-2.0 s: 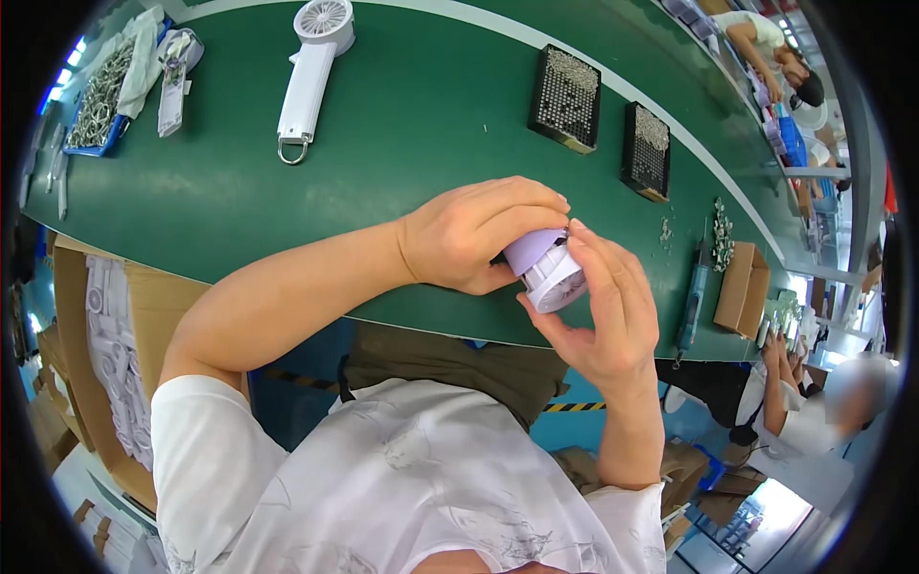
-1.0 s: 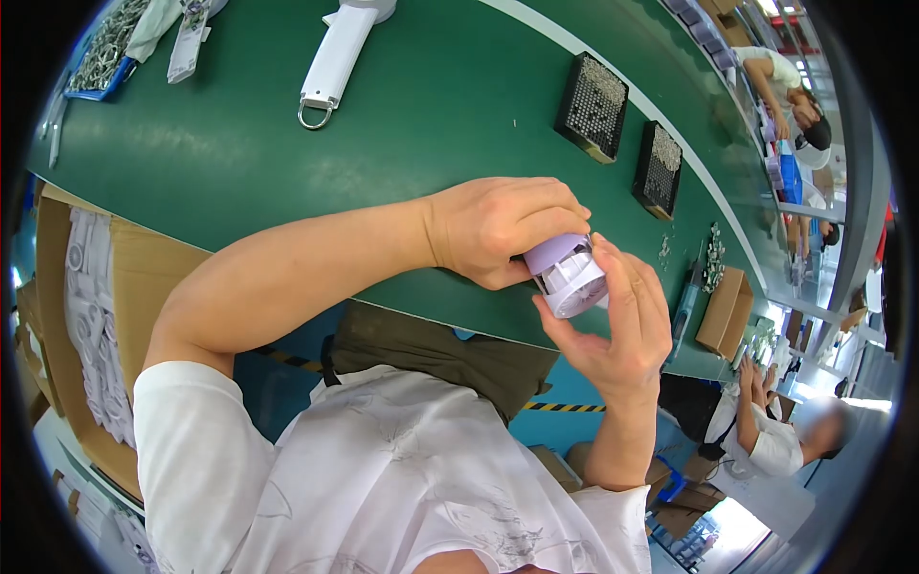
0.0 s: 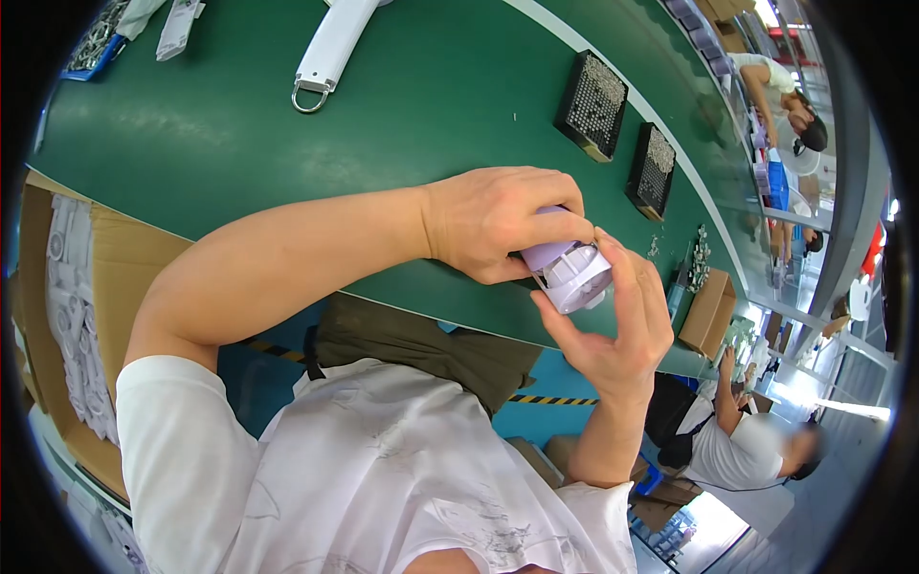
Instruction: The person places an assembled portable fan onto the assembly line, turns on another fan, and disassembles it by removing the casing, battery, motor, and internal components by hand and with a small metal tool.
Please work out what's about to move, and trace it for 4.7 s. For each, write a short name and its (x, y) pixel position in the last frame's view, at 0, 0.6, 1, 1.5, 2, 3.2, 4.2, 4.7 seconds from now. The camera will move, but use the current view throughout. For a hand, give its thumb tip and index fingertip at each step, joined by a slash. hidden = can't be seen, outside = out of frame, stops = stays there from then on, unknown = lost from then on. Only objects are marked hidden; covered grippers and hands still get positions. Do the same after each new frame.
purple fan motor housing with white blades: (547, 250) (534, 258) (533, 258) (530, 259) (528, 260) (537, 250) (543, 232) (549, 234)
white fan casing half with grille: (579, 283) (569, 285) (569, 281) (564, 280) (562, 285) (673, 268) (685, 287) (685, 287)
left hand: (532, 261)/(582, 241) (521, 266)/(563, 251) (523, 267)/(569, 246) (525, 270)/(570, 246) (524, 269)/(572, 249) (525, 262)/(568, 234) (527, 261)/(568, 214) (537, 264)/(574, 217)
right hand: (554, 287)/(609, 238) (548, 290)/(595, 239) (551, 291)/(598, 240) (544, 293)/(591, 241) (544, 295)/(590, 245) (647, 269)/(685, 232) (635, 275)/(643, 275) (593, 277)/(605, 274)

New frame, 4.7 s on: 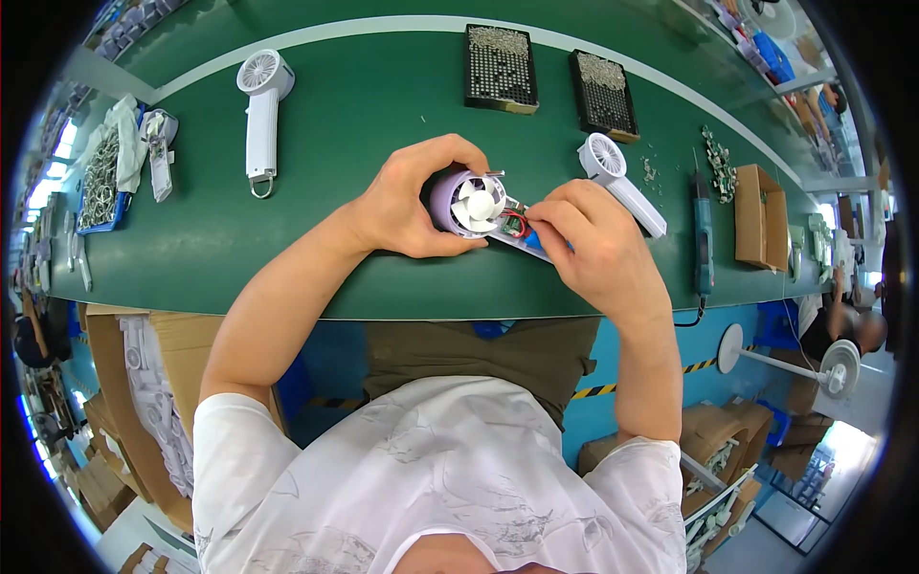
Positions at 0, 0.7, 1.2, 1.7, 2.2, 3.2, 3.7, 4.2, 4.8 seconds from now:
purple fan motor housing with white blades: (470, 202) (467, 202) (468, 202) (467, 200) (468, 199) (466, 194) (467, 191) (465, 188) (440, 173)
white fan casing half with ring and circuit board: (520, 234) (520, 228) (519, 228) (521, 225) (518, 225) (512, 217) (518, 214) (520, 213) (503, 211)
blue battery: (536, 240) (544, 240) (545, 239) (551, 234) (554, 233) (548, 228) (563, 223) (590, 210) (521, 125)
left hand: (477, 236)/(483, 174) (470, 237)/(480, 171) (474, 235)/(480, 173) (475, 235)/(478, 172) (471, 233)/(478, 168) (475, 226)/(476, 164) (473, 226)/(477, 161) (472, 228)/(474, 158) (450, 224)/(453, 139)
right hand: (542, 223)/(547, 214) (535, 250)/(551, 228) (530, 251)/(549, 223) (550, 240)/(553, 221) (542, 218)/(548, 206) (533, 208)/(543, 200) (541, 205)/(553, 199) (595, 175)/(597, 169) (507, 122)/(512, 120)

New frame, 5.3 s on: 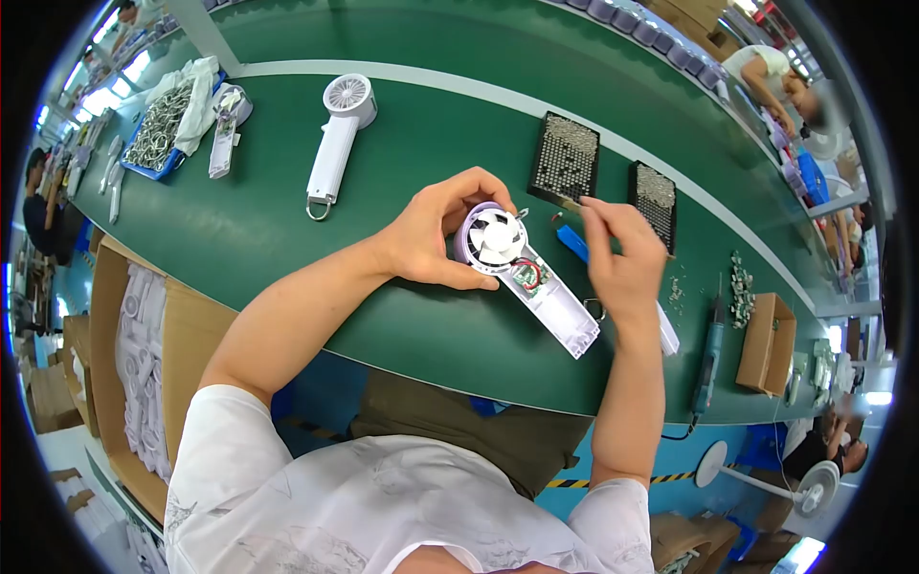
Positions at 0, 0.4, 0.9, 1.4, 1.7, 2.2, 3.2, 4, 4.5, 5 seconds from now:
purple fan motor housing with white blades: (492, 237) (491, 230) (490, 224) (490, 219) (489, 218) (489, 217) (486, 218) stops
white fan casing half with ring and circuit board: (537, 284) (532, 275) (529, 273) (529, 270) (530, 269) (533, 265) (525, 261) stops
left hand: (489, 288)/(510, 209) (489, 277)/(508, 202) (485, 271)/(508, 195) (484, 269)/(508, 190) (486, 267)/(506, 187) (493, 268)/(507, 189) (493, 267)/(514, 196) (491, 269)/(514, 200) stops
right hand: (588, 213)/(589, 203) (546, 269)/(550, 251) (554, 265)/(546, 249) (552, 263)/(544, 247) (552, 259)/(551, 247) (539, 276)/(550, 246) (529, 273)/(542, 269) (540, 271)/(542, 267) (530, 272)/(539, 267) (530, 272)/(542, 274)

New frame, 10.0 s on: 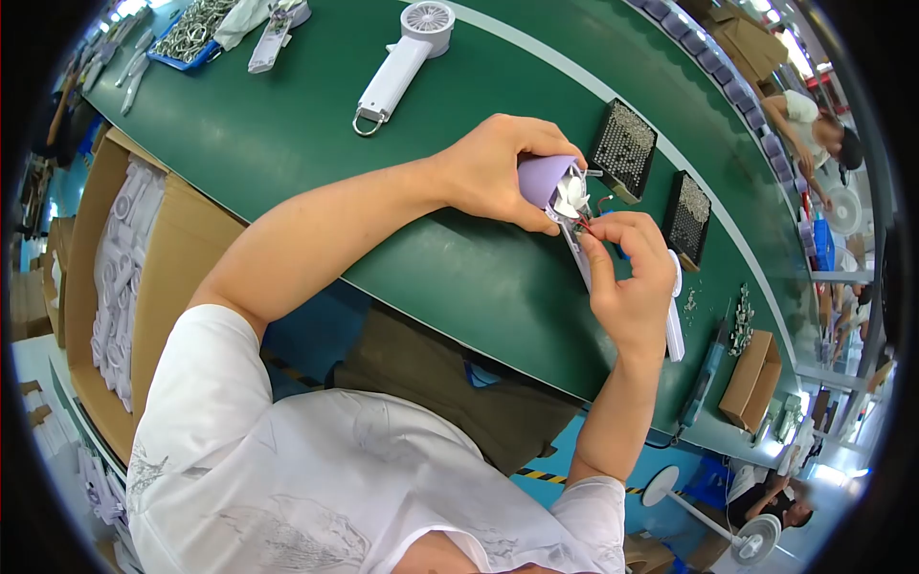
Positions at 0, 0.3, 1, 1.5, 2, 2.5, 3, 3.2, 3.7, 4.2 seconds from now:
purple fan motor housing with white blades: (553, 187) (553, 185) (553, 213) (547, 217) (540, 201) (543, 199) (546, 206) stops
white fan casing half with ring and circuit board: (580, 237) (576, 234) (569, 247) (562, 248) (568, 235) (569, 236) (564, 243) stops
left hand: (547, 228)/(579, 171) (547, 223)/(577, 165) (539, 239)/(568, 223) (535, 239)/(553, 229) (536, 228)/(557, 220) (532, 231)/(559, 226) (532, 236)/(555, 237) stops

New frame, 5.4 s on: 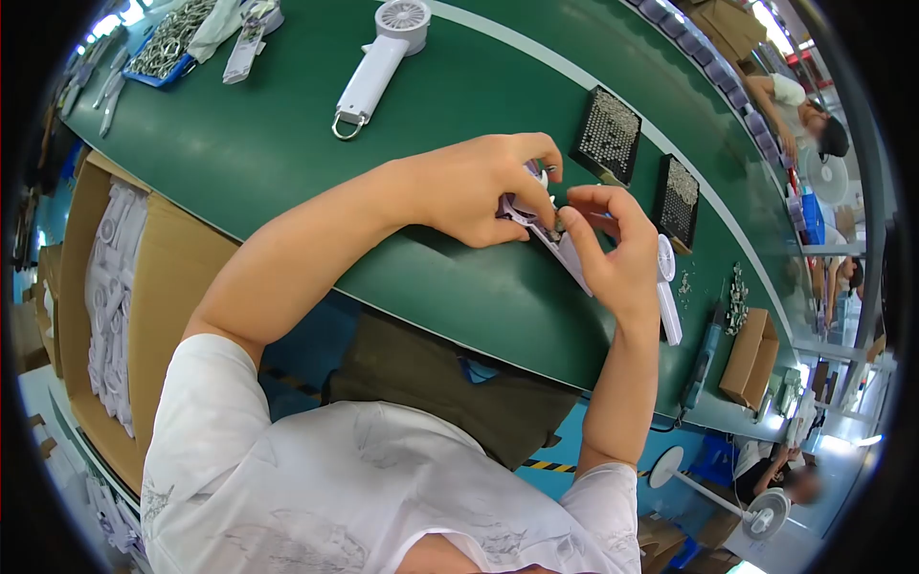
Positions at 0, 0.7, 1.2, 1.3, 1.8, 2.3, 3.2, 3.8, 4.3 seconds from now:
purple fan motor housing with white blades: (523, 195) (538, 185) (536, 182) (536, 181) (543, 178) (549, 179) (533, 133) (518, 100) (507, 89)
white fan casing half with ring and circuit board: (559, 241) (580, 232) (580, 226) (579, 227) (586, 222) (593, 224) (597, 218) (593, 218) (575, 229)
left hand: (515, 232)/(546, 227) (529, 237)/(593, 133) (525, 228)/(596, 117) (524, 226)/(596, 119) (533, 223)/(596, 98) (535, 232)/(598, 109) (539, 192)/(572, 88) (530, 149)/(551, 59) (474, 100)/(545, 54)
right hand: (565, 215)/(577, 195) (558, 247)/(587, 198) (559, 242)/(596, 193) (558, 245)/(595, 195) (563, 242)/(602, 194) (568, 243)/(605, 197) (566, 234)/(612, 196) (565, 235)/(609, 194) (552, 243)/(596, 207)

